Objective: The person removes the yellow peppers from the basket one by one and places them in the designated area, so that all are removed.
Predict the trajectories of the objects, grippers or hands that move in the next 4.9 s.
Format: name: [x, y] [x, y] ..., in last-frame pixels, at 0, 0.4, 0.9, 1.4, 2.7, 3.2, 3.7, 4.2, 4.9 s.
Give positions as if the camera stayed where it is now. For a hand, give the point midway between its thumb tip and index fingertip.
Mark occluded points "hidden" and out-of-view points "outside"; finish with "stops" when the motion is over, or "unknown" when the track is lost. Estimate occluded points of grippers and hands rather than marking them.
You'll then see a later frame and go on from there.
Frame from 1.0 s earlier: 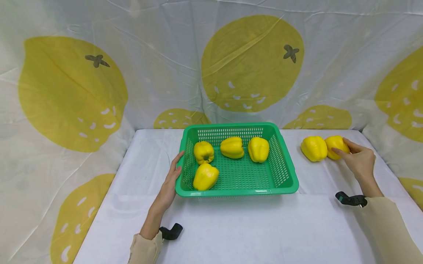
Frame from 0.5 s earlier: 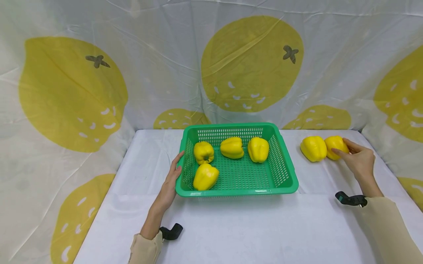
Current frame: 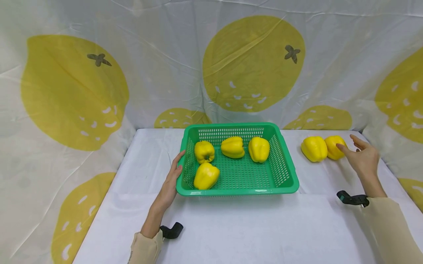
right hand: [343, 139] [332, 131] [306, 128] [285, 132] [257, 130] [253, 130] [251, 135] [250, 141] [249, 143]

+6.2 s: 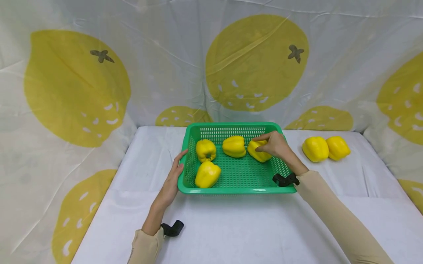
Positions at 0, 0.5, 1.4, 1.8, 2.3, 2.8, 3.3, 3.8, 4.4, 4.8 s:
yellow bell pepper: [259, 150] [259, 150] [258, 150] [256, 147] [266, 142] [281, 138] [306, 140] [338, 146] [363, 148] [366, 150]
right hand: [250, 145] [250, 146] [248, 145] [248, 141] [260, 135] [279, 131] [305, 134] [336, 138] [361, 139] [365, 140]

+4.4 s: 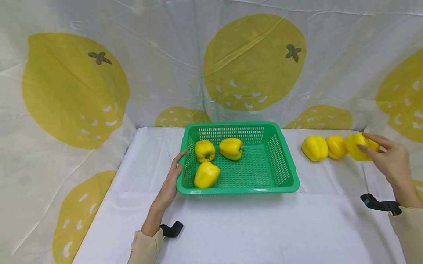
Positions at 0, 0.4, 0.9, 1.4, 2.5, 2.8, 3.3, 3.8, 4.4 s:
right hand: [360, 138] [364, 139] [361, 140] [357, 142] [357, 140] [357, 139] [357, 131] [330, 113] [277, 104]

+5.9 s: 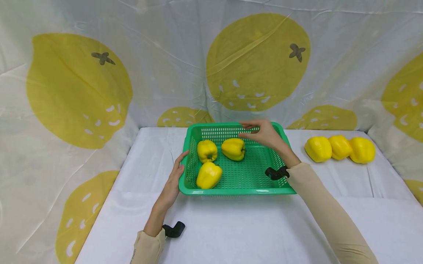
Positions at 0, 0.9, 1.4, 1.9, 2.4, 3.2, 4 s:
right hand: [235, 129] [229, 147] [231, 147] stops

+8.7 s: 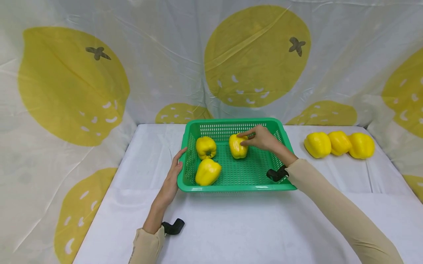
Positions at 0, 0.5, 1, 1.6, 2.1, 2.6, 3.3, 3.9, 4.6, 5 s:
yellow bell pepper: [239, 146] [239, 147] [238, 147] [238, 146] [238, 147] [236, 146] [238, 146] [239, 146] [237, 145] [238, 137]
right hand: [235, 141] [236, 143] [236, 143] [233, 140] [231, 143] [229, 144] [228, 144] [229, 144] [227, 141] [231, 129]

